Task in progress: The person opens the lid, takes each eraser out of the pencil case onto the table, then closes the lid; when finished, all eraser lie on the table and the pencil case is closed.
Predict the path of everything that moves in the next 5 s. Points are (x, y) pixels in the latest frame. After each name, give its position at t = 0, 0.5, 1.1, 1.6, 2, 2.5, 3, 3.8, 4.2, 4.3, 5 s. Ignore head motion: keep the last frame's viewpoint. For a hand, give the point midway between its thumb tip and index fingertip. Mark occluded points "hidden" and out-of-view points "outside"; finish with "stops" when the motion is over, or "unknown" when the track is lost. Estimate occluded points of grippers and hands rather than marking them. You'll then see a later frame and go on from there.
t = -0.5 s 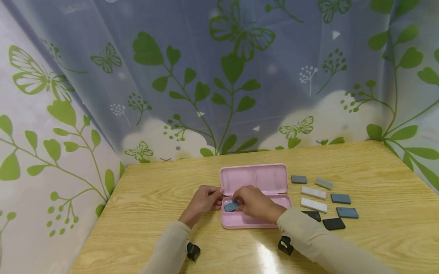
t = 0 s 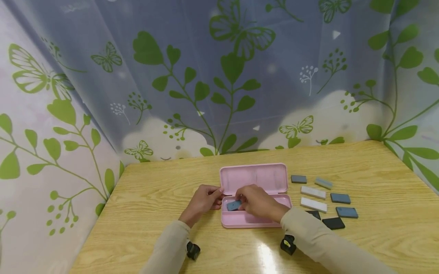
blue eraser: (234, 205) (242, 203) (273, 196) (308, 188) (330, 182) (339, 180) stops
left hand: (225, 187) (225, 187) (225, 187) (225, 188) (225, 187) (225, 187) (225, 187) (218, 179) (219, 174) stops
right hand: (237, 201) (246, 199) (274, 193) (306, 187) (329, 182) (338, 181) (338, 182) (302, 180) (285, 181) (283, 181) (281, 178)

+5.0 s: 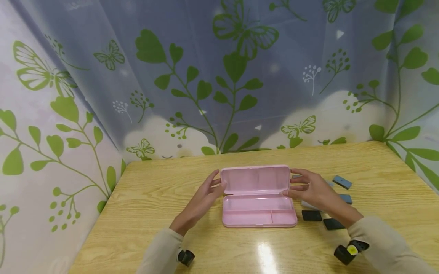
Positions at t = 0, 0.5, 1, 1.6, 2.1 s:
pink pencil case: (258, 196) (259, 201) (259, 208) (259, 209) hidden
left hand: (223, 174) (223, 182) (226, 193) (235, 199) unknown
right hand: (283, 178) (286, 182) (286, 191) (283, 202) unknown

